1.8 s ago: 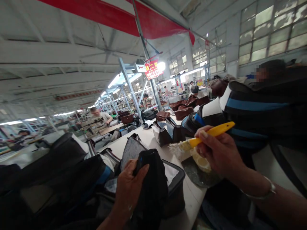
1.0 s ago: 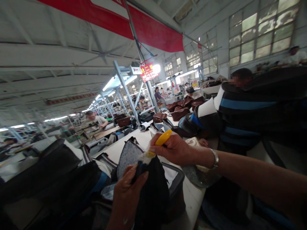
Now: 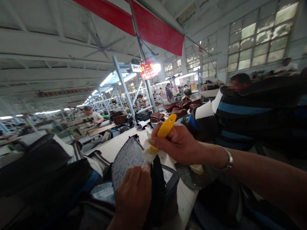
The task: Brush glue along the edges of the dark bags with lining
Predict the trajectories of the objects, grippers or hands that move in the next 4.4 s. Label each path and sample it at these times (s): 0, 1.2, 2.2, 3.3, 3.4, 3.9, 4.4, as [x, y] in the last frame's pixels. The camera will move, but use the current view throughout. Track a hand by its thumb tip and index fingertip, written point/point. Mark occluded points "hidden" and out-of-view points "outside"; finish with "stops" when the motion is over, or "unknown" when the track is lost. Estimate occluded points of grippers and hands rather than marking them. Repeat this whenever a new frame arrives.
yellow-handled glue brush: [159, 137] [143, 180] [132, 150] [177, 133] [175, 146] [169, 159] [188, 143]
dark bag with blue and grey lining: [139, 179] [124, 182] [130, 204] [135, 177] [139, 182] [145, 182] [138, 180]
left hand: [147, 174]/[151, 171] [111, 170]/[104, 170] [120, 175]/[118, 180] [100, 144]/[98, 144] [120, 150]/[115, 147] [156, 179]/[148, 171] [139, 170]/[136, 172]
right hand: [152, 142]/[157, 147] [152, 158]/[151, 167] [122, 156]/[121, 160] [178, 130]/[174, 129] [176, 147]/[172, 144] [172, 159]/[166, 155] [190, 137]/[187, 142]

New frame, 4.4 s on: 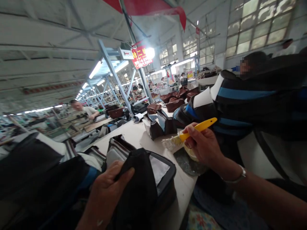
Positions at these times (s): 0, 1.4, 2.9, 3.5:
yellow-handled glue brush: [188, 135] [140, 133] [120, 198] [138, 143]
dark bag with blue and grey lining: [132, 179] [121, 186] [117, 189] [120, 200]
left hand: [132, 169]/[131, 170] [134, 177]/[137, 173] [97, 181]/[97, 174] [110, 179]/[118, 170]
right hand: [190, 128]/[186, 134] [125, 143]/[136, 150] [129, 177]/[126, 188] [134, 136]/[135, 145]

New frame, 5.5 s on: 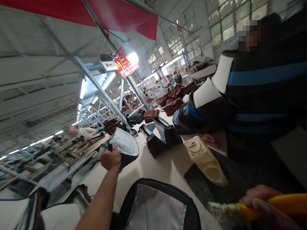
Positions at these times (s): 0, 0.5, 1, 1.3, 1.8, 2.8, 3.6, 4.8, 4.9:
yellow-handled glue brush: hidden hidden hidden [282, 191] [217, 175] [225, 170] [238, 202] outside outside
dark bag with blue and grey lining: [122, 147] [137, 151] stops
dark bag with blue and grey lining: [157, 208] [157, 208] [156, 221] [167, 228] outside outside outside outside outside
left hand: [118, 146]/[115, 152] [142, 171]/[137, 184] outside outside outside outside outside outside outside

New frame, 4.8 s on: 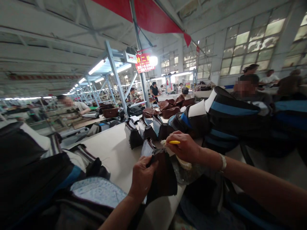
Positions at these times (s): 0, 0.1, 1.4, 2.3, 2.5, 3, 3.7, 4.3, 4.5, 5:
yellow-handled glue brush: [172, 142] [169, 147] [173, 128] [166, 137] [155, 140] [164, 133] [165, 151] [171, 147] [169, 137] [152, 136]
dark bag with blue and grey lining: [158, 169] [159, 169] [157, 171] [161, 181] [161, 183] [161, 177] [144, 169] [143, 175] [147, 174] [147, 176]
left hand: [158, 162]/[159, 161] [159, 161]/[160, 162] [154, 159]/[155, 159] [145, 156]/[145, 160] [145, 157]/[145, 156] [142, 152]/[141, 152] [130, 161]/[134, 168] [141, 167]/[140, 166] [143, 161]/[140, 158] [146, 161]/[144, 158]
right hand: [165, 147]/[165, 148] [165, 148]/[165, 149] [169, 127]/[170, 131] [167, 132]/[166, 138] [156, 135]/[155, 138] [162, 133]/[161, 135] [169, 148]/[168, 155] [173, 141]/[174, 147] [170, 131]/[170, 134] [147, 136]/[148, 140]

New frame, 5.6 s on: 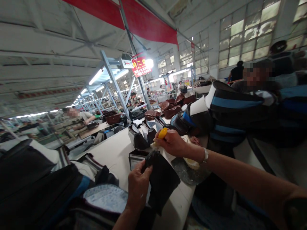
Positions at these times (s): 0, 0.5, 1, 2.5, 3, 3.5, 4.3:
yellow-handled glue brush: [160, 137] [160, 152] [169, 147] [195, 138] [193, 155] [198, 159] [198, 160]
dark bag with blue and grey lining: [156, 178] [157, 180] [157, 180] [161, 171] [155, 166] [154, 167] [153, 169]
left hand: [153, 165]/[151, 160] [154, 166]/[153, 159] [155, 166]/[153, 163] [154, 159]/[153, 159] [137, 162]/[134, 161] unknown
right hand: [154, 142]/[156, 144] [156, 156]/[159, 156] [162, 150]/[165, 151] [191, 141]/[192, 141] [190, 158]/[193, 157] [197, 160]/[197, 160] [198, 164]/[198, 165]

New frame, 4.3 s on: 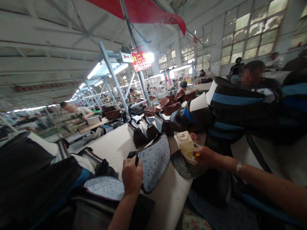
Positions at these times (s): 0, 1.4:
yellow-handled glue brush: [196, 155] [157, 145]
left hand: [141, 159]/[138, 155] [148, 153]/[148, 151]
right hand: [196, 159]/[196, 160] [154, 146]/[154, 146]

